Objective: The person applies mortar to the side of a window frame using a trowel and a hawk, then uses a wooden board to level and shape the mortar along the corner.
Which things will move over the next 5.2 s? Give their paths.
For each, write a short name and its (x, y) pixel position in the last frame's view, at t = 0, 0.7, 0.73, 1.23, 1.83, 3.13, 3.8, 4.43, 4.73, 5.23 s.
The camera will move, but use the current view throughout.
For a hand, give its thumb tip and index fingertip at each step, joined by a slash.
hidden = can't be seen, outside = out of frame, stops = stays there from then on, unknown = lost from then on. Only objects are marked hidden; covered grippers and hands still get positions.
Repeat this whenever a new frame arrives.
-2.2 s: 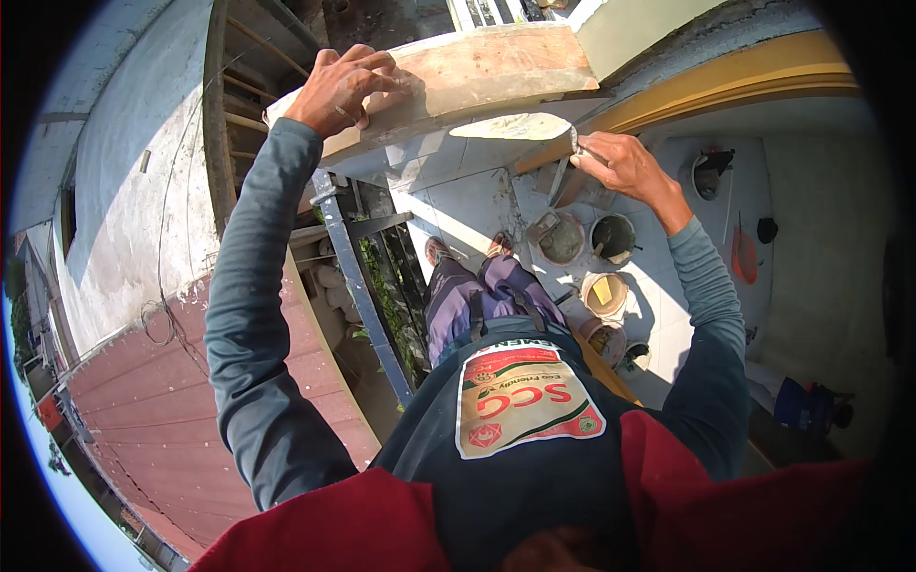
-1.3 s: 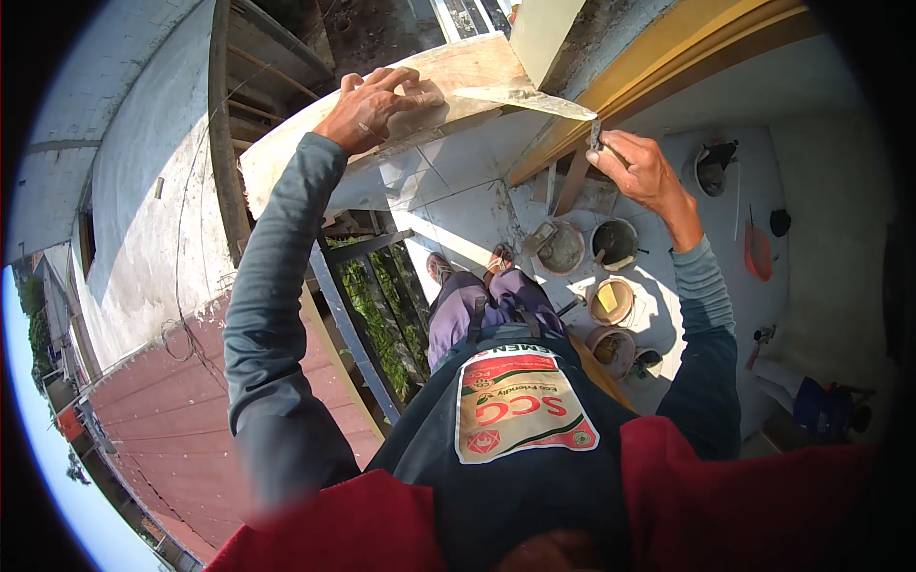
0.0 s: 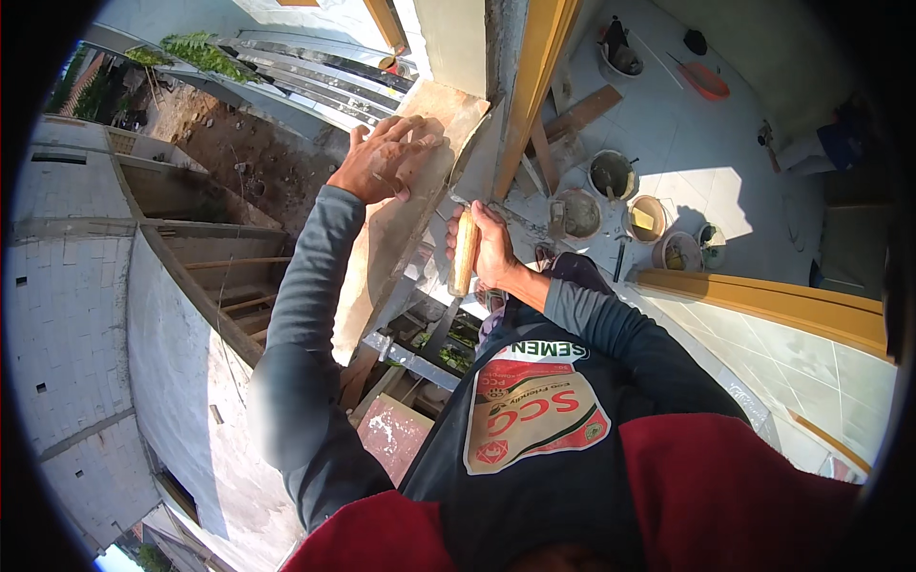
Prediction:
pointed steel trowel with wooden handle: (455, 193) (470, 183) (469, 182) (459, 181) (465, 186) (474, 190) (432, 222) (500, 176) (474, 142) (450, 160)
left hand: (396, 200)/(435, 143) (390, 199)/(431, 144) (391, 200)/(432, 144) (389, 200)/(428, 144) (388, 199)/(426, 143) (393, 197)/(429, 143) (394, 194)/(430, 140) (366, 254)/(384, 201) (362, 246)/(383, 201) (366, 247)/(384, 193)
right hand: (476, 199)/(458, 214) (495, 189)/(477, 209) (495, 191)/(476, 211) (480, 187)/(461, 208) (491, 195)/(472, 218) (493, 200)/(478, 220) (457, 231)/(440, 258) (544, 184)/(535, 166) (516, 147)/(502, 129) (503, 171)/(488, 151)

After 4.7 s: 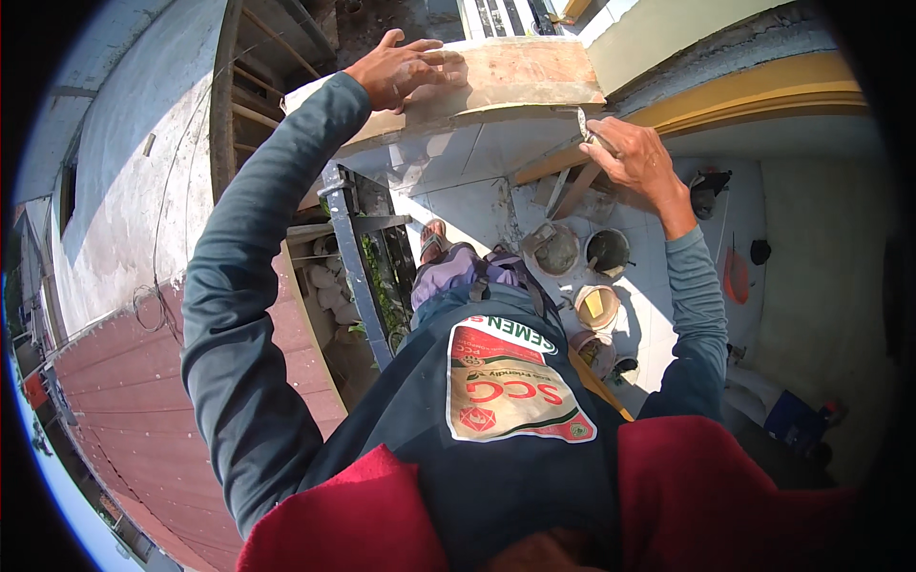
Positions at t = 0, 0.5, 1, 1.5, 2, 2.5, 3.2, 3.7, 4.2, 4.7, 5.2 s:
pointed steel trowel with wooden handle: (568, 114) (540, 104) (523, 111) (472, 122) (462, 124) (424, 131) (435, 120) (403, 235) (373, 239) (364, 220) (369, 211)
left hand: (403, 97)/(457, 82) (405, 100)/(463, 79) (414, 104)/(464, 81) (370, 113)/(420, 82) (381, 113)/(421, 84) (377, 113)/(422, 87) (373, 108)/(418, 83) (308, 123)/(307, 91) (312, 257)/(301, 240) (362, 299)/(353, 285) (371, 303)/(362, 290)
right hand: (591, 150)/(595, 128) (566, 152)/(571, 129) (553, 159)/(558, 137) (506, 155)/(510, 135) (498, 162)/(504, 143) (456, 168)/(461, 149) (473, 164)/(476, 144) (433, 235)/(430, 253) (401, 221)/(389, 249) (393, 206)/(379, 230) (400, 204)/(389, 223)

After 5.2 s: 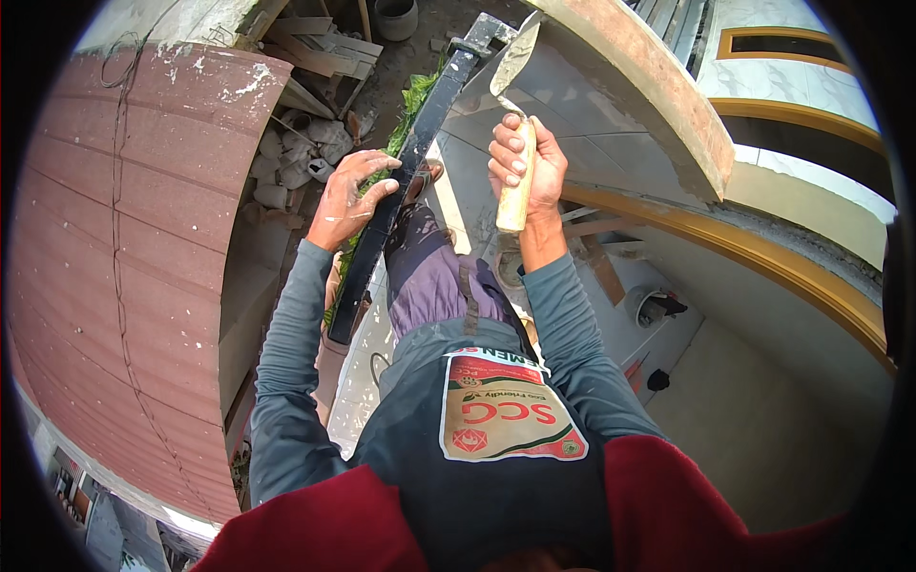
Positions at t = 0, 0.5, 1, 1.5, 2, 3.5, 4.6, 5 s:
pointed steel trowel with wooden handle: (505, 97) (502, 140) (590, 107) (632, 122) (607, 93) (550, 103) (652, 207) (674, 188)
left hand: (393, 185)/(394, 164) (399, 174)/(399, 154) (407, 167)/(408, 148) (400, 164)/(400, 145) (498, 3)/outside (521, 17)/(570, 14) (580, 22)/(629, 49) (595, 66)/(649, 105)
right hand: (537, 119)/(518, 125) (543, 154)/(514, 166) (579, 153)/(583, 155) (626, 162)/(633, 160) (613, 143)/(625, 137) (547, 140)/(560, 134) (647, 241)/(660, 240) (670, 225)/(682, 219)

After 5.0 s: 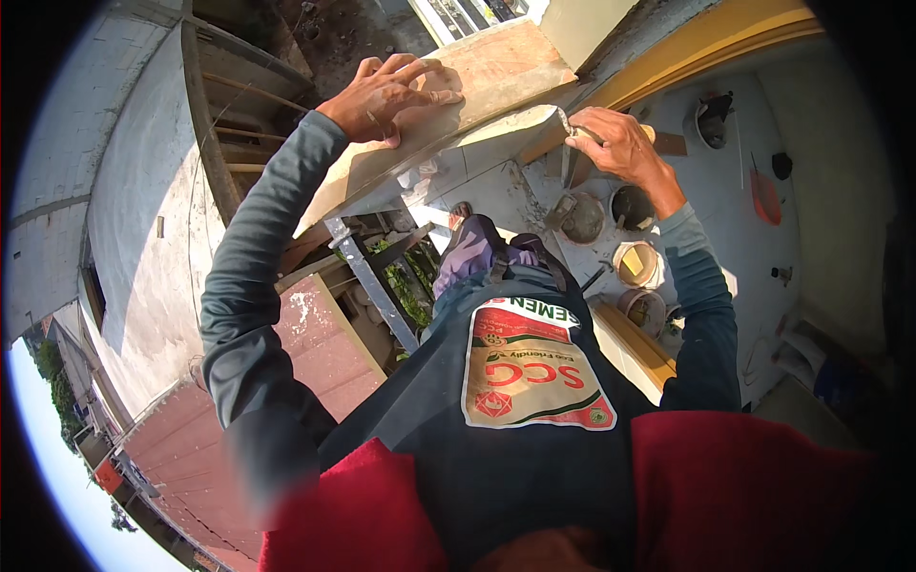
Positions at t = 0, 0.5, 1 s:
pointed steel trowel with wooden handle: (541, 114) (585, 171) (520, 130)
right hand: (575, 143)/(578, 124) (602, 208)/(580, 210) (538, 148)/(512, 150)

